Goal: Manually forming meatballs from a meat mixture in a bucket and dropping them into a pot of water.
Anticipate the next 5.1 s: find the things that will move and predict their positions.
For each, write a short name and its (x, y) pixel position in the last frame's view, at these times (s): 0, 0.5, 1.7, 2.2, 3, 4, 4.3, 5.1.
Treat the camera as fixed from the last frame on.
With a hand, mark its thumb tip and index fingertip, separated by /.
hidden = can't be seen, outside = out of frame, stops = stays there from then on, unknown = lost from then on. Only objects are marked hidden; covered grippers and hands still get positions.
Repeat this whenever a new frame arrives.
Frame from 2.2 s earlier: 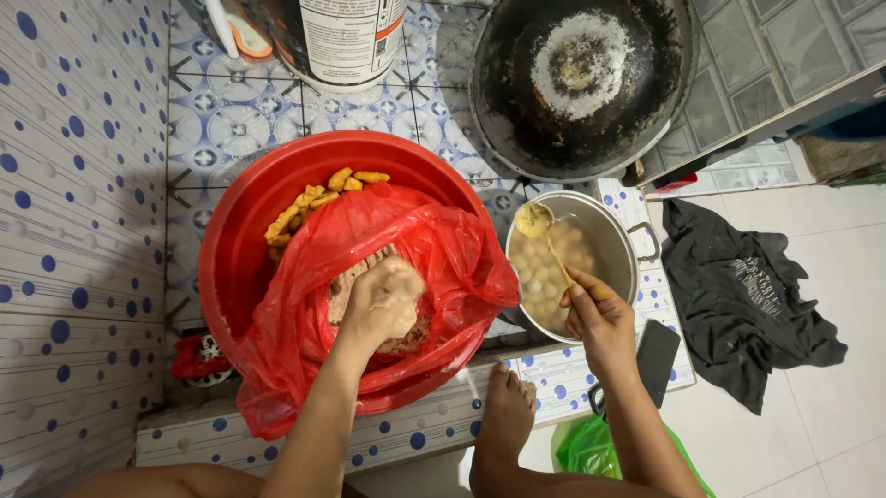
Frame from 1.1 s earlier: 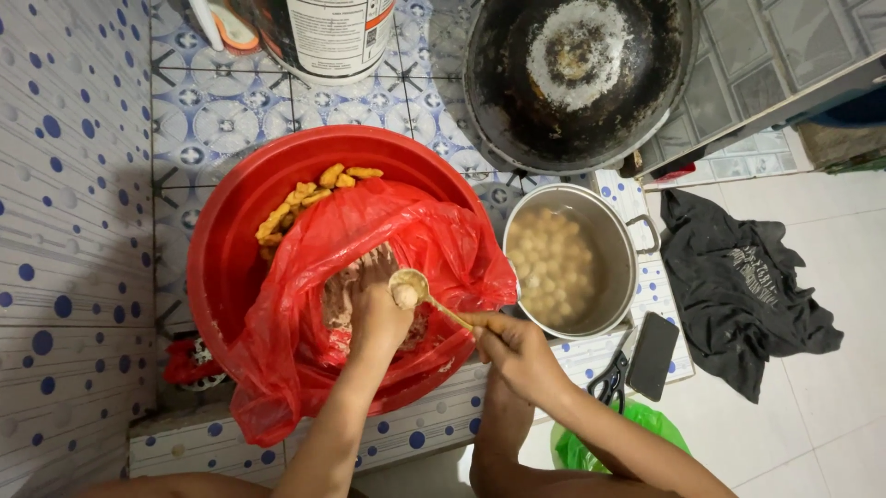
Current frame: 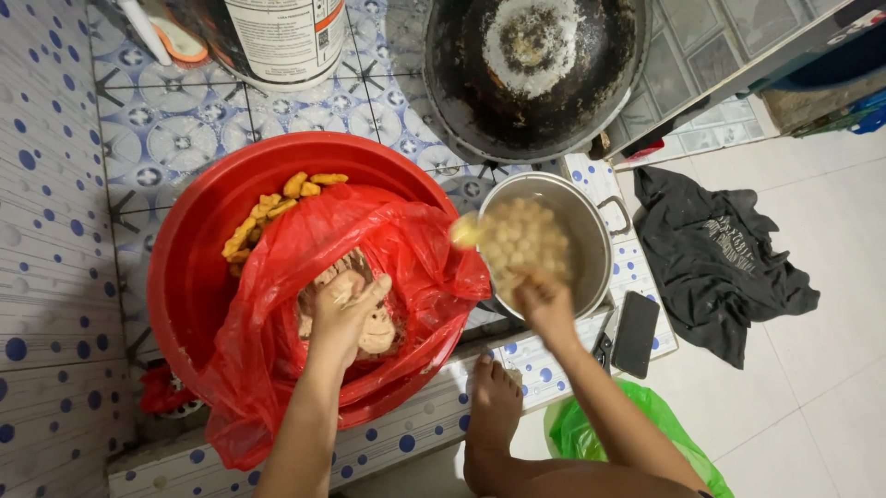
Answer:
gold spoon: (482, 245) (425, 325) (452, 263) (469, 264) (467, 263) (400, 281) (385, 296) (481, 274)
handful of meat paste: (363, 313) (386, 309) (360, 303) (367, 315) (363, 311) (365, 321) (368, 331) (359, 308)
pale meatball: hidden hidden hidden hidden hidden (358, 302) (354, 301) (459, 253)
left hand: (391, 279)/(360, 299) (427, 304)/(407, 284) (387, 296)/(373, 297) (388, 289)/(382, 296) (392, 289)/(388, 286) (398, 311)/(384, 302) (392, 303)/(379, 297) (372, 311)/(371, 314)
right hand: (520, 285)/(509, 275) (460, 335)/(448, 333) (492, 308)/(481, 291) (503, 314)/(490, 297) (501, 314)/(489, 297) (461, 327)/(442, 303) (449, 340)/(428, 314) (518, 306)/(512, 315)

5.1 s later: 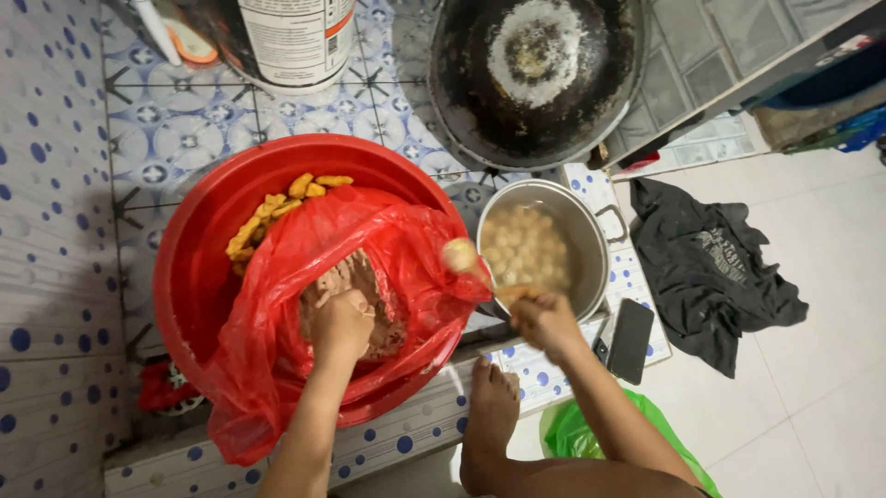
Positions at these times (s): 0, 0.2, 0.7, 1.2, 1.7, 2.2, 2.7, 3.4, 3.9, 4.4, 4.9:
gold spoon: (479, 275) (544, 255) (536, 237) (414, 328) (538, 203) (516, 221) (494, 239) (489, 245) (489, 245) (484, 247) (413, 278)
handful of meat paste: (357, 307) (359, 309) (361, 304) (380, 303) (350, 293) (359, 302) (367, 306) (361, 303) (365, 303) (360, 303) (375, 310)
pale meatball: (458, 255) (530, 240) hidden hidden hidden hidden hidden hidden hidden hidden hidden
left hand: (370, 311)/(369, 314) (370, 310)/(368, 313) (390, 300)/(377, 314) (408, 295)/(400, 288) (378, 291)/(363, 291) (367, 281)/(370, 299) (403, 299)/(382, 316) (391, 297)/(382, 317) (399, 296)/(389, 289) (388, 287)/(386, 293) (400, 306)/(386, 302)
right hand: (515, 307)/(509, 316) (561, 281)/(556, 274) (557, 269)/(553, 258) (458, 335)/(445, 336) (566, 252)/(557, 241) (458, 349)/(435, 347) (524, 298)/(515, 276) (517, 299)/(508, 278) (516, 299)/(507, 278) (515, 302)/(506, 282) (469, 330)/(448, 300)

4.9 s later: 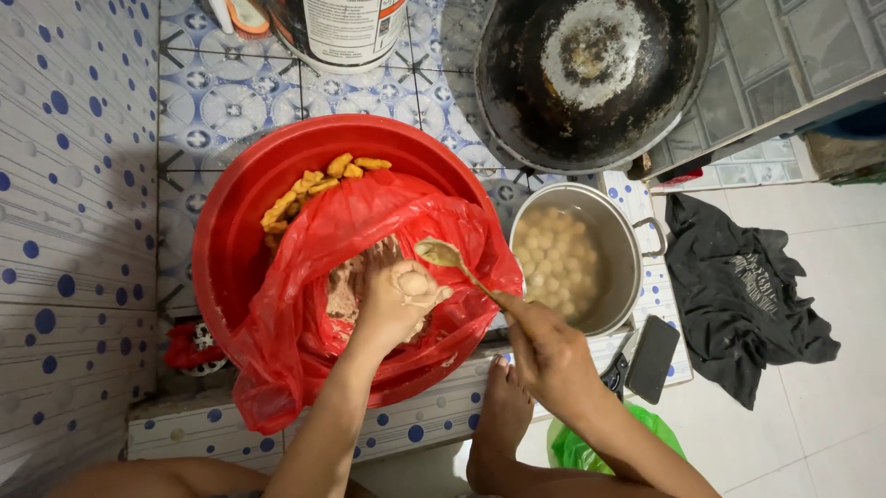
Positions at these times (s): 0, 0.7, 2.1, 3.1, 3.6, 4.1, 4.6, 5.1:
gold spoon: (464, 268) (440, 300) (449, 327) (625, 214) (492, 263) stops
handful of meat paste: (417, 296) hidden (421, 287) (388, 275) (405, 284) (403, 273) (398, 278) (406, 280)
left hand: (440, 295)/(428, 290) (412, 295)/(405, 297) (443, 270)/(438, 268) (417, 276)/(403, 292) (432, 277)/(424, 272) (439, 285)/(421, 276) (430, 284)/(417, 290) (440, 279)/(431, 279)
right hand: (514, 327)/(498, 295) (485, 330)/(471, 324) (490, 335)/(476, 333) (623, 264)/(627, 251) (531, 309)/(515, 290) (530, 315)/(515, 292) stops

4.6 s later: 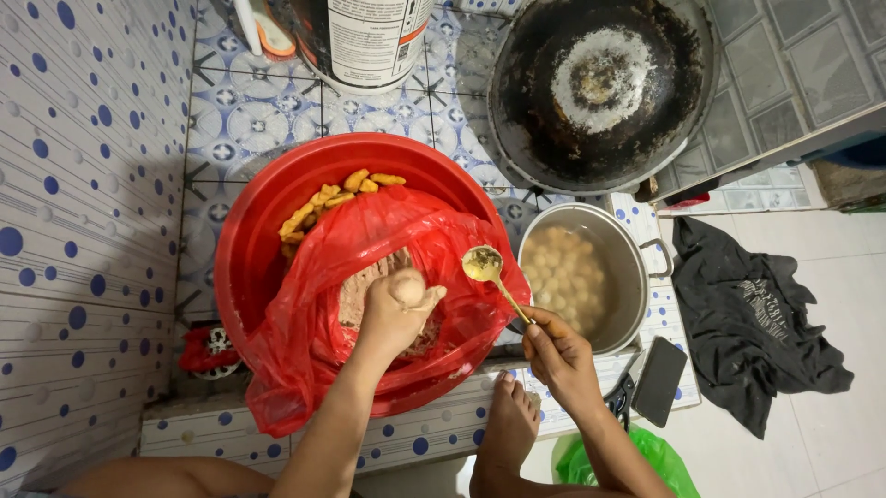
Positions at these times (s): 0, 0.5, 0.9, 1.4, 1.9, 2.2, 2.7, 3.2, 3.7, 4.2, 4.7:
gold spoon: (497, 281) (496, 282) (496, 281) (489, 270) (447, 296) (448, 316) (573, 256) (582, 238) (438, 331) (440, 324) hidden
handful of meat paste: (407, 289) (415, 291) (408, 290) (421, 293) (418, 314) (413, 308) (407, 300) (405, 292) (410, 307) (395, 292) (395, 301)
pale meatball: hidden hidden hidden hidden (412, 292) (426, 306) (559, 235) hidden hidden hidden hidden
left hand: (438, 296)/(425, 301) (448, 291)/(439, 291) (444, 294)/(421, 308) (456, 304)/(444, 285) (435, 296)/(428, 301) (423, 299)/(420, 299) (420, 304)/(414, 309) (428, 297)/(413, 308) (421, 273)/(403, 285) (406, 274)/(398, 274) (375, 261)/(386, 287)
right hand: (532, 331)/(520, 309) (531, 331)/(519, 309) (532, 331)/(519, 310) (527, 318)/(511, 296) (494, 346)/(474, 321) (491, 348)/(471, 339) (588, 285)/(583, 276) (593, 272)/(588, 258) (482, 350)/(469, 345) (483, 364)/(462, 340) (498, 349)/(478, 311)

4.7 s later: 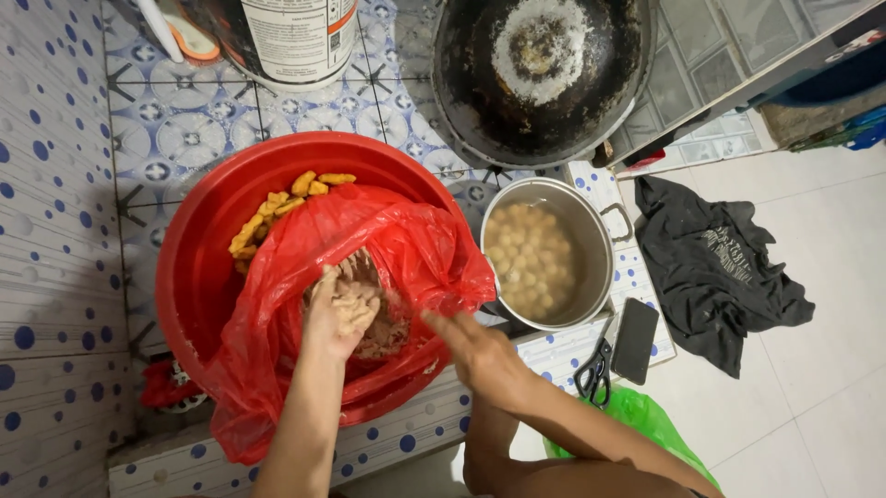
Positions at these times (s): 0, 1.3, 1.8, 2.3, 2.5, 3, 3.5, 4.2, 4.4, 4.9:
gold spoon: hidden (564, 225) (413, 299) (453, 271) (459, 271) (456, 272) (411, 281) (415, 307) (488, 261) (534, 229)
handful of meat paste: (352, 306) (323, 284) (333, 289) (326, 291) (320, 284) (321, 294) (363, 306) stops
pale meatball: hidden hidden hidden hidden hidden hidden (361, 292) (390, 297) (468, 241) hidden
left hand: (326, 267)/(340, 293) (350, 278)/(336, 287) (369, 276)/(348, 277) (329, 258)/(344, 295) (357, 272)/(340, 264) (347, 267)/(350, 288) (398, 298)/(384, 298) (375, 307)/(376, 302) (377, 308)/(368, 311) (377, 312)/(366, 318)
right hand: (457, 342)/(430, 307) (572, 264)/(568, 245) (466, 331)/(446, 315) (497, 316)/(481, 297) (501, 317)/(486, 297) (497, 319)/(483, 297) (466, 335)/(449, 303) (465, 331)/(454, 323) (523, 292)/(520, 307) (547, 257)/(542, 244)

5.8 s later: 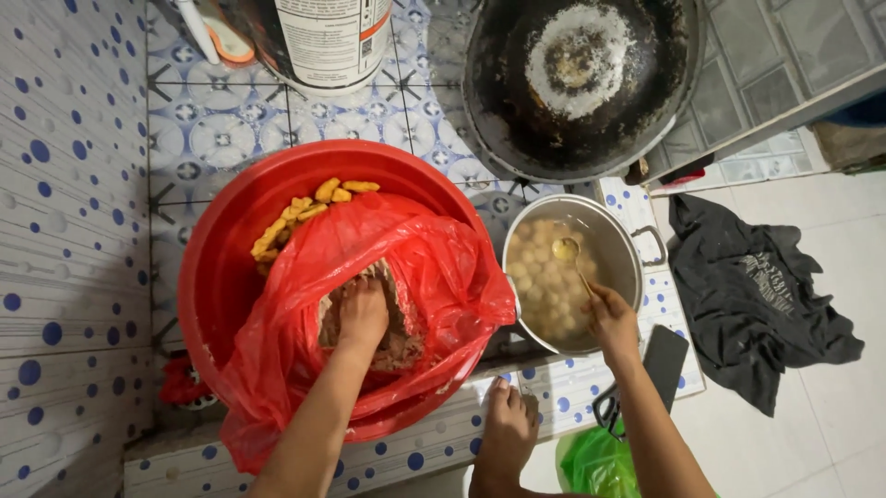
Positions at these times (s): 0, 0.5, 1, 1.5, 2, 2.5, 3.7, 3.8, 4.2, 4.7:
gold spoon: (576, 266) (588, 268) (582, 264) (579, 267) (554, 263) (485, 307) (476, 304) stops
handful of meat paste: hidden hidden hidden (372, 312) (353, 297) (339, 297) (385, 308) (387, 309) (378, 303) (371, 299)
left hand: (381, 307)/(371, 288) (379, 322)/(376, 295) (384, 328)/(380, 318) (368, 328)/(363, 315) (357, 282)/(357, 265) (337, 281)/(324, 269) (400, 290)/(400, 279) (407, 296)/(402, 282) (387, 285)/(389, 292) (392, 303)/(376, 280)
right hand: (596, 298)/(588, 287) (607, 302)/(601, 289) (604, 299)/(597, 287) (600, 302)/(592, 289) (583, 304)/(575, 288) (530, 352)/(511, 335) (517, 344)/(500, 329) stops

